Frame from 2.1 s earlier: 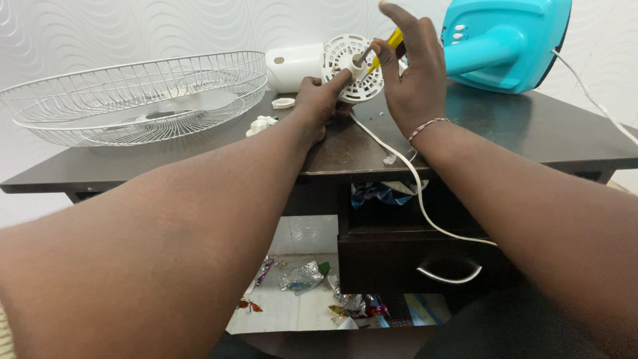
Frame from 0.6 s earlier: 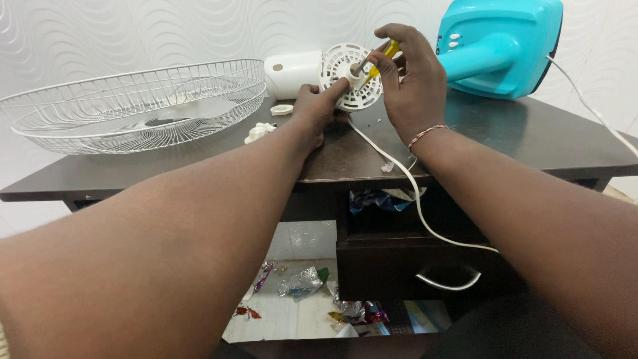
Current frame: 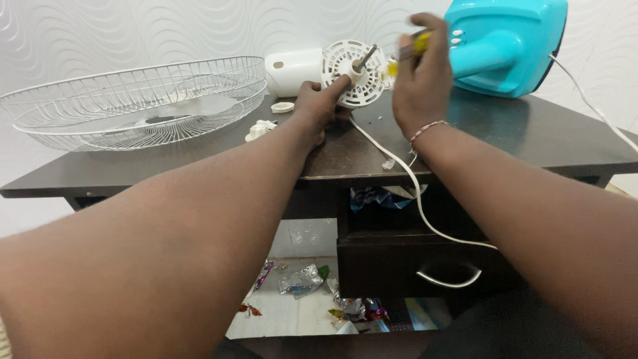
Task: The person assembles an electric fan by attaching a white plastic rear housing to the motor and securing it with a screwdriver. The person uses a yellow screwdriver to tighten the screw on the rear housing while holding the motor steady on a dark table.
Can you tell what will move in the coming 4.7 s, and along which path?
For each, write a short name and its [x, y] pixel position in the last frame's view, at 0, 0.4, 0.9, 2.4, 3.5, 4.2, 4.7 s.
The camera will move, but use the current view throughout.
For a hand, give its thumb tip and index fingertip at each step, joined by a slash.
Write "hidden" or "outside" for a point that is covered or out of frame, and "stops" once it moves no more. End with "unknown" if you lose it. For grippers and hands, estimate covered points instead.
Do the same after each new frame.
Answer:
yellow screwdriver: [407, 56] [417, 69] [398, 92] [382, 124] stops
left hand: [349, 79]/[330, 86] [350, 79]/[330, 86] [349, 78]/[330, 85] [313, 78]/[311, 99] [302, 108]/[308, 105] [325, 107]/[305, 86] [351, 118]/[330, 64]
right hand: [407, 36]/[414, 23] [407, 74]/[419, 54] [390, 95]/[408, 82] [364, 97]/[371, 95] [363, 97]/[370, 96] [364, 95]/[373, 95] [366, 92]/[376, 89]

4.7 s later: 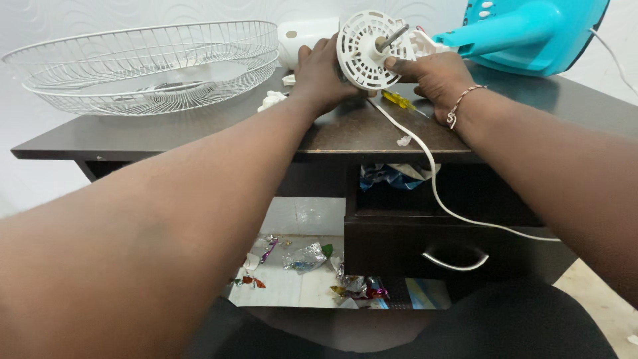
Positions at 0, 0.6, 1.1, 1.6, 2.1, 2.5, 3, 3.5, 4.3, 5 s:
left hand: [368, 94]/[349, 34] [369, 87]/[352, 49] [357, 74]/[348, 48] [358, 83]/[345, 51] [355, 78]/[345, 47] [358, 87]/[342, 44] [356, 84]/[343, 43] [356, 86]/[343, 47] [360, 86]/[337, 41] [360, 78]/[336, 42]
right hand: [387, 66]/[397, 63] [400, 53]/[419, 56] [347, 88]/[411, 10] [356, 88]/[408, 24] [349, 92]/[404, 26] [361, 97]/[407, 13] [370, 102]/[398, 16] [365, 101]/[397, 23] [383, 66]/[408, 18] [350, 119]/[341, 99]

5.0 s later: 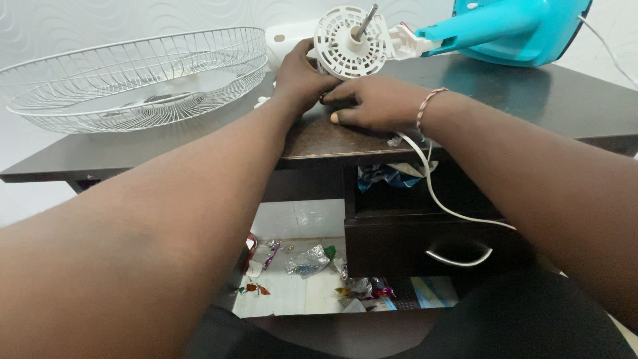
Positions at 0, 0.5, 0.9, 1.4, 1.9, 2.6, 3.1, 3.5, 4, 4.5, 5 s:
fan motor with round white housing: [351, 43] [351, 45] [352, 44] [349, 51] [350, 52] [350, 55] [348, 54] [347, 54] [348, 54] [347, 62] [344, 64]
left hand: [347, 79]/[321, 44] [345, 85]/[319, 45] [345, 83]/[322, 45] [346, 89]/[321, 45] [343, 89]/[321, 44] [344, 91]/[326, 49] [343, 89]/[329, 54] [343, 91]/[328, 52] [342, 89]/[328, 52] [344, 92]/[328, 54] [335, 95]/[329, 44]
right hand: [338, 121]/[328, 102] [325, 118]/[321, 113] [346, 110]/[332, 107] [380, 84]/[378, 73] [373, 40]/[375, 5] [376, 33]/[374, 20] [372, 41]/[374, 29] [367, 48]/[373, 28] [368, 50]/[366, 27] [367, 57]/[368, 30] [368, 58]/[364, 26]

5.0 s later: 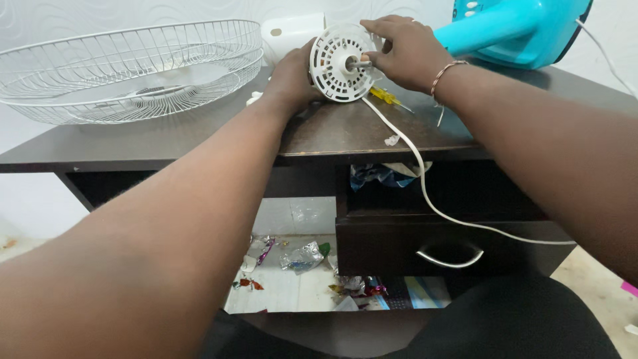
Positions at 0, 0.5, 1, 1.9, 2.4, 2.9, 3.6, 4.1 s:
yellow screwdriver: [388, 98] [388, 98] [388, 98] [388, 98] [371, 93] [365, 109] [387, 77] [424, 36]
left hand: [333, 95]/[328, 44] [312, 42]/[314, 21] [356, 54]/[355, 34] [358, 60]/[352, 43] stops
right hand: [367, 59]/[364, 26] [369, 61]/[365, 21] [369, 61]/[365, 23] [394, 49]/[395, 48] [377, 103]/[392, 97] [379, 90]/[393, 96] [399, 80]/[399, 78] [442, 40]/[434, 41]

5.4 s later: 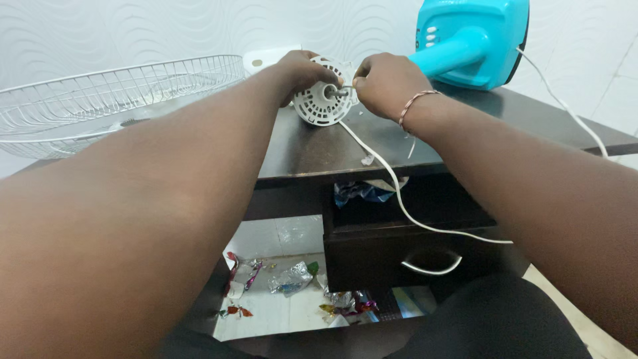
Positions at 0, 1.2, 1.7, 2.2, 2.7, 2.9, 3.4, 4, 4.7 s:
left hand: [337, 85]/[332, 73] [333, 83]/[330, 75] [334, 86]/[328, 77] [335, 84]/[329, 75] [334, 85]/[328, 76] [334, 84]/[329, 76] [333, 85]/[329, 76] [333, 82]/[329, 77] [326, 53]/[325, 77]
right hand: [358, 81]/[360, 80] [350, 88]/[360, 108] [356, 89]/[363, 103] [355, 91]/[357, 97] [356, 96]/[360, 107] [357, 91]/[367, 102] [353, 93]/[362, 97] [352, 93]/[360, 101] [359, 94]/[361, 105]

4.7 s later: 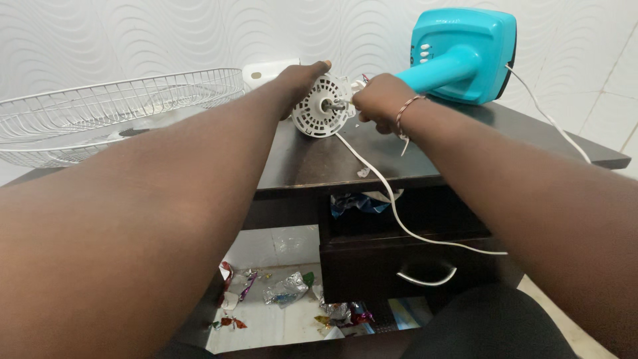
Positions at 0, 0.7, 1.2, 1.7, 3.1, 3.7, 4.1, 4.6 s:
yellow screwdriver: [352, 102] [345, 103] [349, 102] [347, 102] [349, 108] [347, 102] [368, 101] [369, 102]
left hand: [328, 66]/[326, 88] [329, 67]/[326, 88] [328, 69]/[324, 90] [333, 69]/[325, 89] [337, 69]/[329, 91] [334, 69]/[328, 88] [334, 70]/[327, 88] [340, 80]/[321, 83]
right hand: [359, 106]/[361, 116] [348, 106]/[355, 113] [351, 97]/[358, 111] [350, 99]/[358, 112] [349, 104]/[355, 116] [353, 104]/[353, 106] [358, 95]/[361, 101] [363, 96]/[362, 103]

